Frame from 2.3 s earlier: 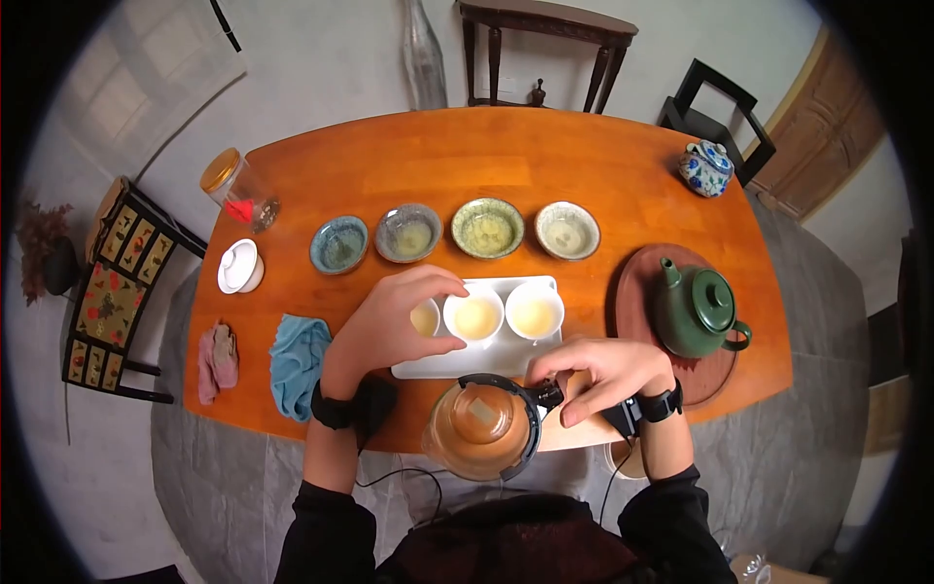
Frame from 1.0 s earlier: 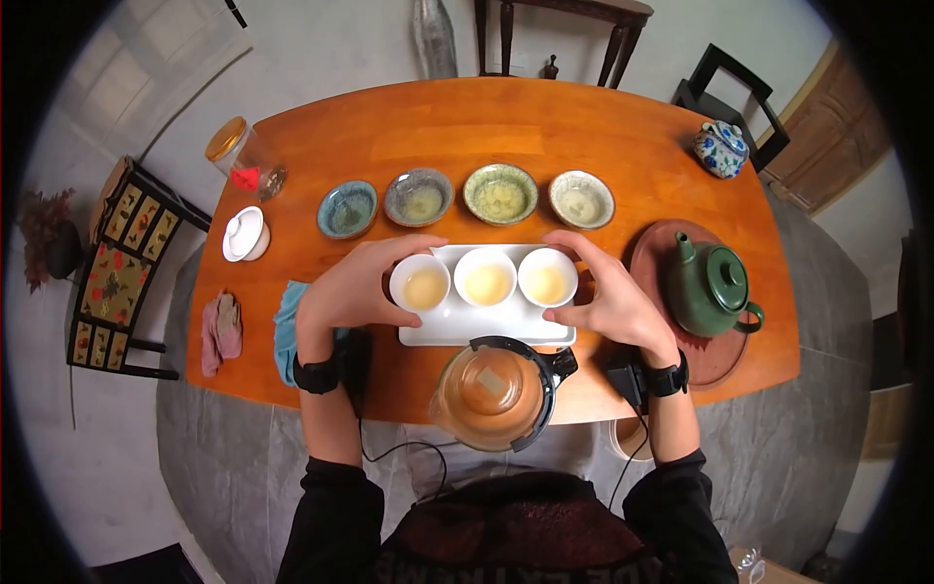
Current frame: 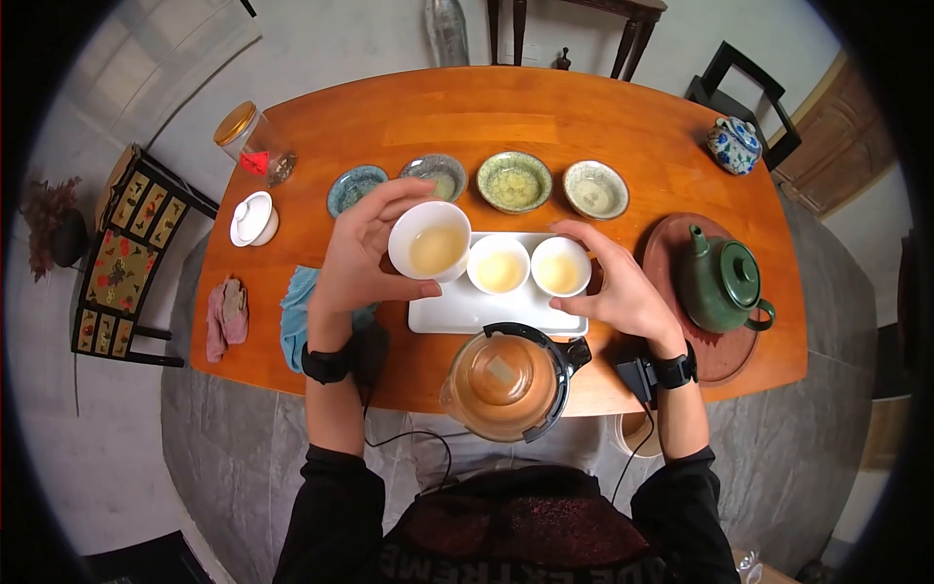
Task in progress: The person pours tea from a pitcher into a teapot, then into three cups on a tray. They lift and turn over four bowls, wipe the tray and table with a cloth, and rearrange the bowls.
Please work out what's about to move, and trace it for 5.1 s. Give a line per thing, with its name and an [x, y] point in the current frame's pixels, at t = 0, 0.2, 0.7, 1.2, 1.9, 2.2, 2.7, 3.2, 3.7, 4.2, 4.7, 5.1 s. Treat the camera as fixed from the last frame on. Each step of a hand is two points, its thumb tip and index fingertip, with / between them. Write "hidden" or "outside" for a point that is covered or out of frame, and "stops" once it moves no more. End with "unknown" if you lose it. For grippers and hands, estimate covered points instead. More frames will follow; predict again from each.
white porcelain teacup: [430, 242] [440, 242] [456, 265] [467, 281] [457, 290] [454, 304] [458, 335] [467, 348] [475, 356] [477, 363] [479, 370] [481, 376]
left hand: [435, 299]/[431, 184] [447, 309]/[438, 177] [437, 340]/[459, 213] [440, 343]/[492, 235] [438, 306]/[479, 243] [432, 334]/[457, 264] [398, 414]/[468, 282] [422, 438]/[481, 300] [446, 447]/[510, 318] [461, 446]/[523, 341] [468, 445]/[523, 354] [476, 443]/[524, 360]

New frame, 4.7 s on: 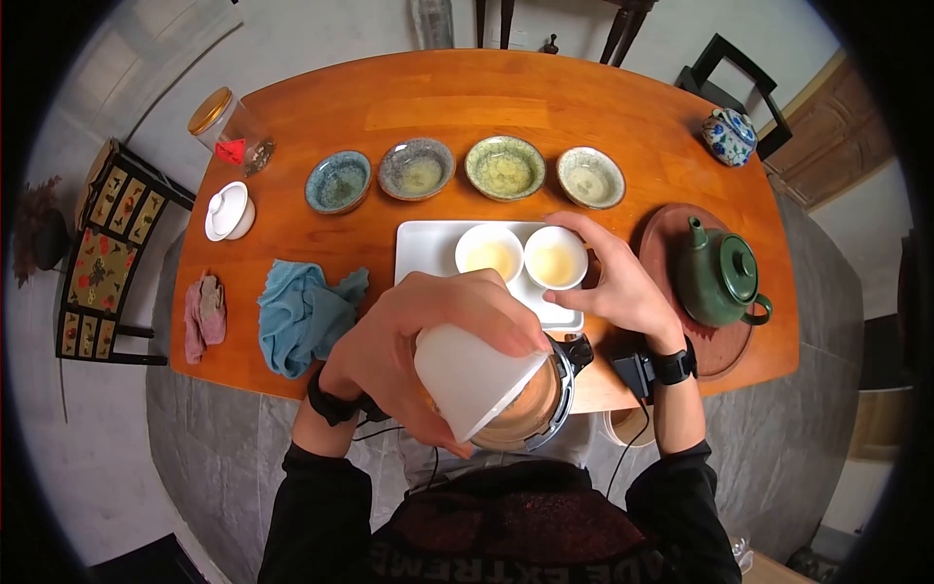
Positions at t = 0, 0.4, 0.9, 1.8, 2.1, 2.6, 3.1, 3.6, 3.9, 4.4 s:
white porcelain teacup: [476, 378] [478, 385] [481, 383] [492, 397] [487, 393] [382, 209] [415, 241] [419, 250] stops
left hand: [464, 458]/[526, 361] [473, 455]/[526, 367] [475, 451]/[512, 363] [464, 443]/[526, 382] [452, 433]/[524, 369] [391, 264]/[379, 156] [417, 280]/[442, 201] [419, 287]/[450, 208] [415, 289]/[451, 211] [429, 289]/[453, 212]

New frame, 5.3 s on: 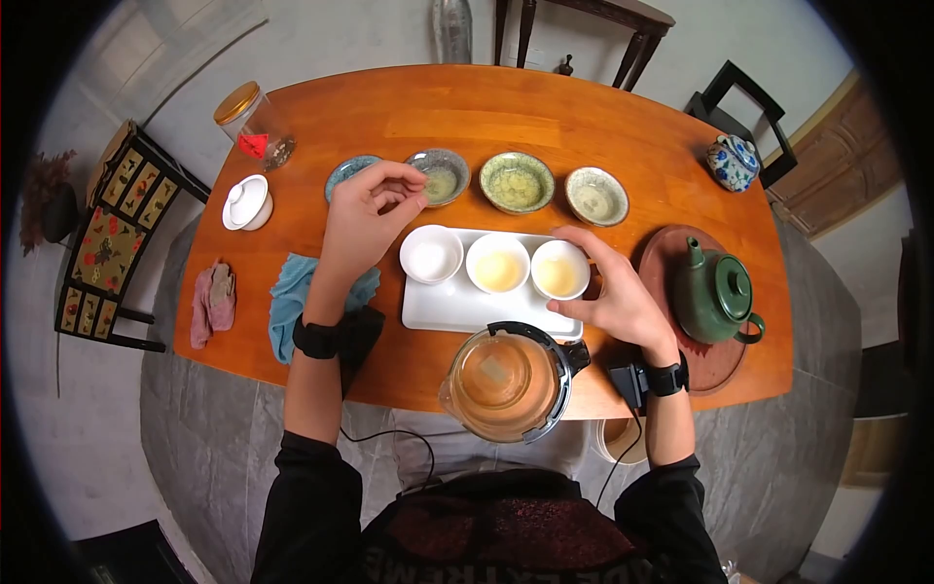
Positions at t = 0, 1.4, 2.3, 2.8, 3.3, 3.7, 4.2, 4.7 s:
white porcelain teacup: [560, 270] [560, 270] [561, 270] [579, 264] [601, 287] [613, 318] [604, 330] [591, 343]
left hand: [422, 200]/[421, 181] [417, 195]/[410, 184] [423, 192]/[409, 187] [376, 158]/[383, 201] [375, 155]/[383, 199] [376, 155]/[386, 200] stops
right hand: [554, 308]/[554, 238] [554, 306]/[555, 237] [553, 309]/[556, 237] [562, 307]/[581, 218] [588, 348]/[613, 226] [594, 399]/[634, 260] [582, 400]/[628, 278] [567, 410]/[622, 293]

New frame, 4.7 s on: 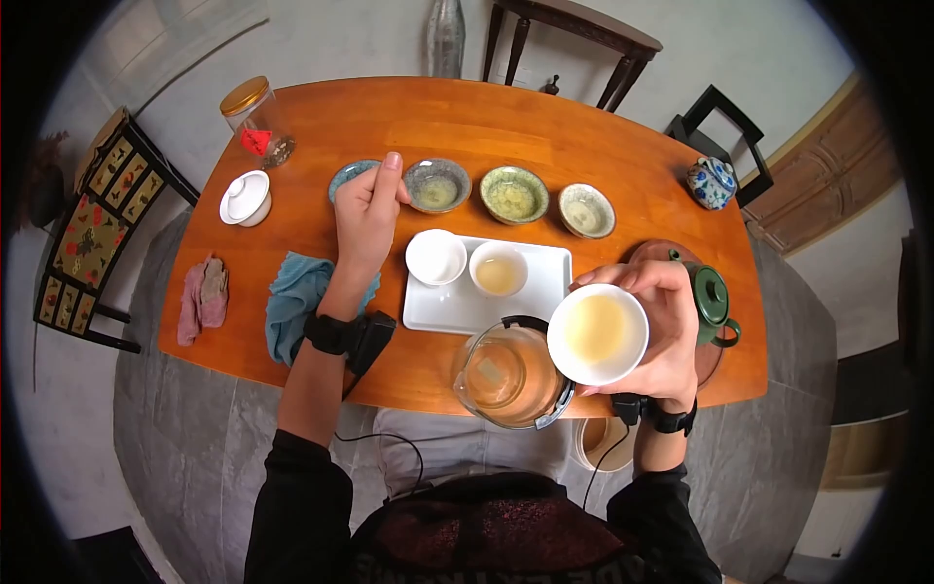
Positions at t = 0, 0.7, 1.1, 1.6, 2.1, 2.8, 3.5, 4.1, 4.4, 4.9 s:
white porcelain teacup: [597, 334] [580, 348] [572, 351] [566, 354] [558, 358] [554, 359] [608, 269] [583, 246] [577, 256] [565, 271]
right hand: [576, 397]/[626, 289] [562, 410]/[600, 306] [558, 414]/[582, 315] [552, 414]/[569, 322] [551, 411]/[546, 328] [548, 418]/[531, 336] [604, 338]/[608, 210] [572, 263]/[596, 216] [566, 282]/[582, 215] [562, 303]/[559, 231]

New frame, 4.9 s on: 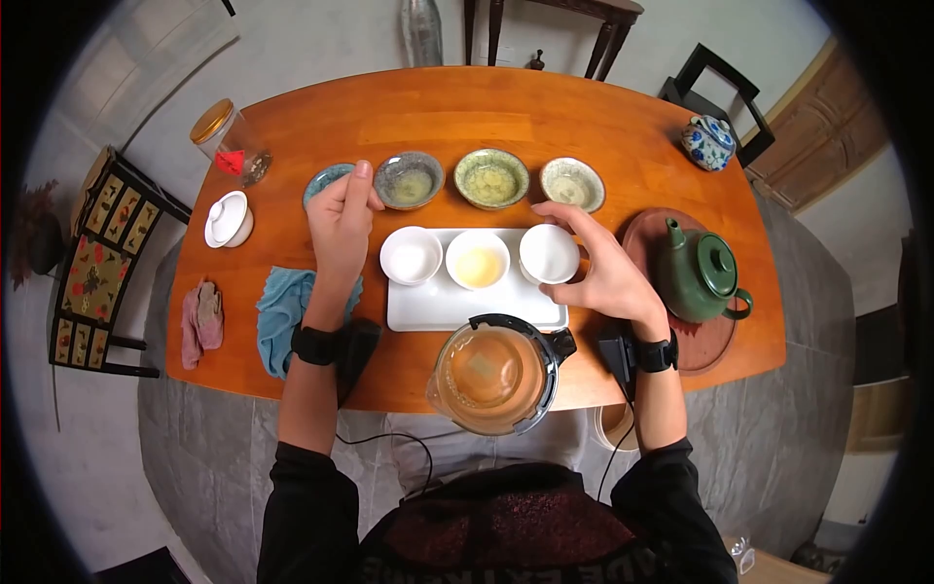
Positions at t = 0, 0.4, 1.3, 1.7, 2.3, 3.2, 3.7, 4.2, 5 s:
white porcelain teacup: [477, 260] [477, 260] [477, 260] [477, 260] [476, 263] [463, 246] [448, 252] [457, 289] [455, 312]
left hand: [359, 165]/[373, 210] [363, 168]/[376, 212] [453, 260]/[445, 225] [468, 301]/[473, 233] [472, 298]/[478, 239] [464, 298]/[458, 189] [437, 258]/[461, 198] [397, 304]/[486, 235] [404, 326]/[468, 260]

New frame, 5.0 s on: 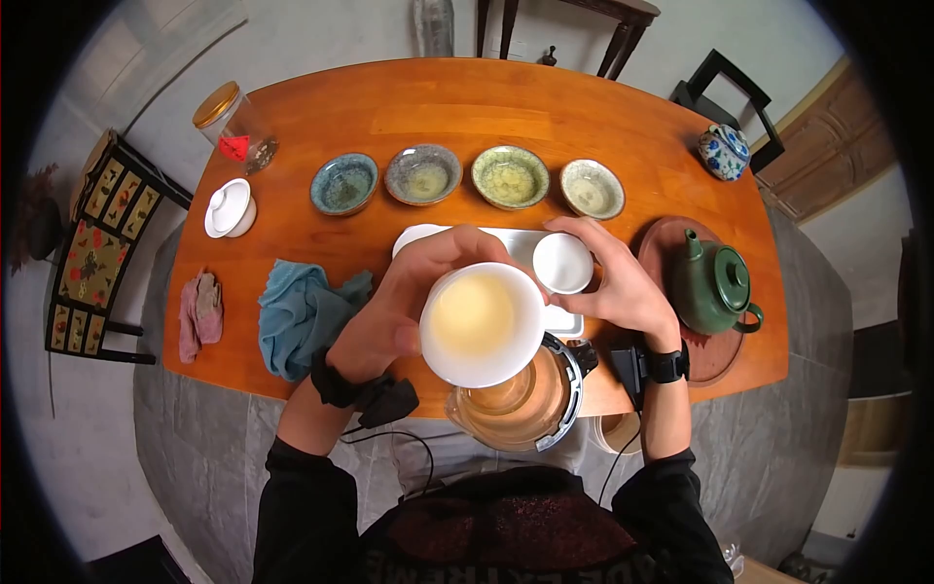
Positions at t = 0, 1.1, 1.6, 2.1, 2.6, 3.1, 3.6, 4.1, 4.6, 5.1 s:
white porcelain teacup: [482, 324] [497, 361] [497, 375] [516, 385] [517, 389] [504, 368] [492, 250] [504, 251] [501, 251] [502, 262]
left hand: [434, 344]/[495, 268] [451, 460]/[528, 331] [476, 453]/[536, 353] [499, 445]/[551, 354] [500, 441]/[566, 360] [477, 448]/[527, 345] [496, 316]/[482, 183] [512, 286]/[515, 205] [503, 287]/[511, 210] [503, 302]/[515, 223]

